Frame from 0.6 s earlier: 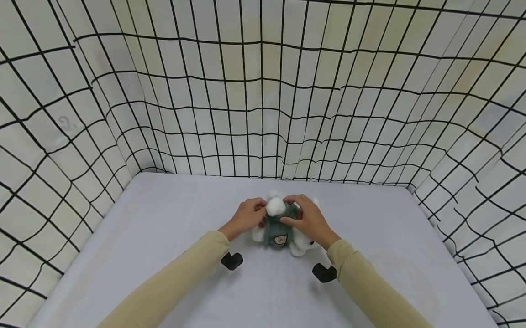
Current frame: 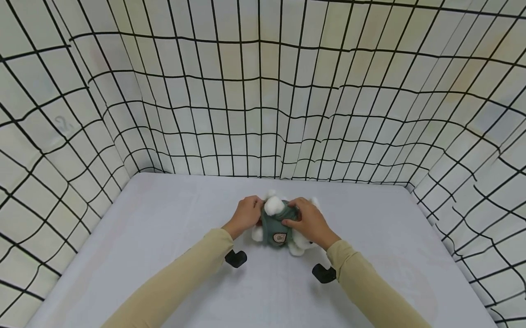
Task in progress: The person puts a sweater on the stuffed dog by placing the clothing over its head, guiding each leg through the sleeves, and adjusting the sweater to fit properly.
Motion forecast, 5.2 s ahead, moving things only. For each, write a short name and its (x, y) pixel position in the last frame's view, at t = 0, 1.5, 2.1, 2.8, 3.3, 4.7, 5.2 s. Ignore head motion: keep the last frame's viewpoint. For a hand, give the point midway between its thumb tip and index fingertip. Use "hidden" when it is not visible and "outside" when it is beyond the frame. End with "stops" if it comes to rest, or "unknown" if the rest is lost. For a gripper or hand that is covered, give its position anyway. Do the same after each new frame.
white stuffed dog: (284, 227) (285, 226) (287, 225) (289, 216) (295, 213) (292, 246) (292, 246)
small green sweater: (279, 225) (279, 225) (281, 223) (285, 214) (288, 210) (298, 239) (298, 239)
left hand: (255, 203) (255, 214) (254, 229) (258, 221) (260, 202) (267, 212) (266, 212)
right hand: (275, 213) (281, 216) (292, 231) (296, 220) (306, 204) (303, 213) (292, 223)

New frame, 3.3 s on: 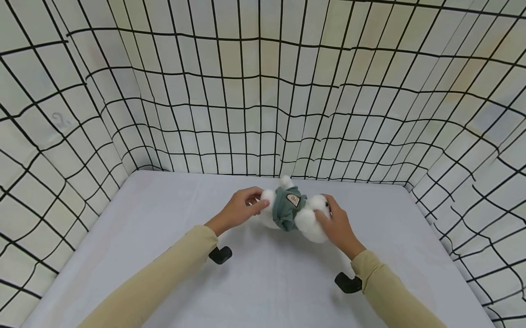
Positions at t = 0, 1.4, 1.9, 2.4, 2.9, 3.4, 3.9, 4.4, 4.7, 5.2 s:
white stuffed dog: (294, 212) (291, 245) (291, 245) (291, 244) (290, 243) (289, 245) (289, 244) (288, 245) (289, 245) (292, 241)
small green sweater: (288, 209) (297, 238) (297, 238) (295, 239) (296, 237) (295, 238) (294, 235) (293, 235) (293, 237) (289, 233)
left hand: (259, 200) (266, 211) (265, 211) (265, 211) (264, 211) (266, 213) (269, 219) (279, 220) (278, 217) (264, 217)
right hand: (305, 203) (302, 212) (292, 222) (287, 233) (289, 228) (283, 224) (281, 221) (281, 219) (281, 223) (284, 214)

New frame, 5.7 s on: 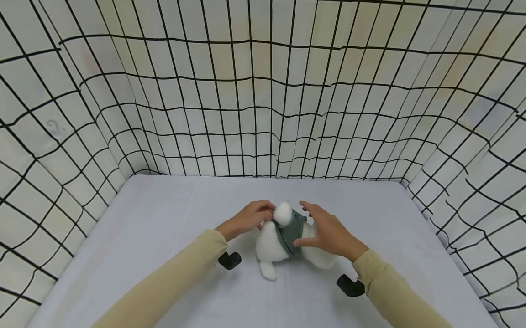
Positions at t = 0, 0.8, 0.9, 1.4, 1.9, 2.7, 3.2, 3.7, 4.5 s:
white stuffed dog: (291, 240) (292, 235) (293, 231) (296, 211) (301, 215) (288, 215) (283, 230) stops
small green sweater: (290, 233) (289, 231) (290, 227) (288, 212) (292, 216) (279, 214) (276, 221) (274, 221) (272, 224)
left hand: (264, 212) (262, 209) (261, 206) (266, 208) (266, 219) (263, 198) (260, 203) (259, 203) (259, 213)
right hand: (287, 221) (302, 227) (304, 222) (303, 206) (307, 199) (291, 215) (288, 230) (276, 209) (270, 205)

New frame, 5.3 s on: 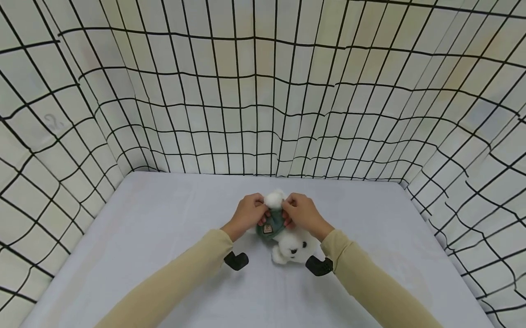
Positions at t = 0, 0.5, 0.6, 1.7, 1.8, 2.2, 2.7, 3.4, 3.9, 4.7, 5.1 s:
small green sweater: (272, 223) (272, 224) (272, 224) (272, 226) (272, 227) (272, 226) (284, 215) (284, 217) (285, 217) (282, 219) (280, 218)
left hand: (259, 206) (263, 200) (264, 200) (264, 203) (263, 202) (262, 199) (255, 214) (261, 221) (259, 222) (263, 207) (261, 212)
right hand: (272, 206) (273, 203) (273, 203) (269, 197) (268, 197) (266, 203) (285, 192) (284, 193) (283, 194) (285, 196) (287, 200)

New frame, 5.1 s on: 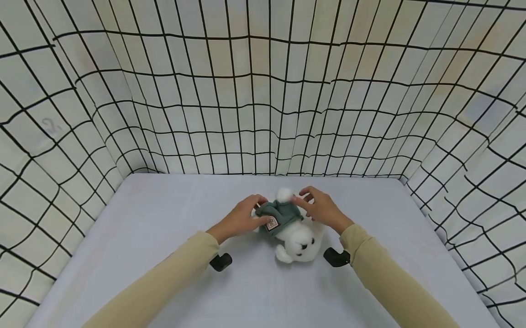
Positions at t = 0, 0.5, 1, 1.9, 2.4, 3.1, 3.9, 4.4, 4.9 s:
white stuffed dog: (288, 227) (284, 230) (284, 226) (285, 213) (287, 207) (287, 196) (287, 202) (287, 209) (285, 198)
small green sweater: (279, 217) (275, 221) (277, 211) (278, 212) (284, 207) (286, 195) (285, 206) (283, 219) (284, 209)
left hand: (260, 211) (258, 223) (262, 213) (259, 202) (264, 211) (271, 210) (265, 219) (259, 234) (264, 231)
right hand: (285, 198) (290, 243) (283, 240) (288, 197) (287, 206) (285, 210) (287, 221) (288, 237) (285, 231)

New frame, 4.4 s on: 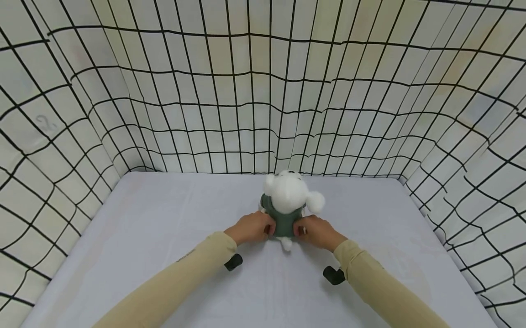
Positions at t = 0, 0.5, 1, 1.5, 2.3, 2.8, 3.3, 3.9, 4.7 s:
white stuffed dog: (286, 209) (285, 198) (285, 198) (285, 199) (300, 194) (305, 190) (293, 192) (284, 183) (280, 191)
small green sweater: (283, 219) (283, 209) (283, 208) (283, 207) (295, 199) (302, 192) (290, 196) (282, 193) (277, 206)
left hand: (258, 234) (263, 231) (258, 212) (263, 211) (269, 198) (253, 183) (262, 190) (260, 190) (258, 194)
right hand: (288, 237) (284, 232) (283, 211) (278, 210) (291, 200) (298, 199) (293, 203) (288, 190) (280, 197)

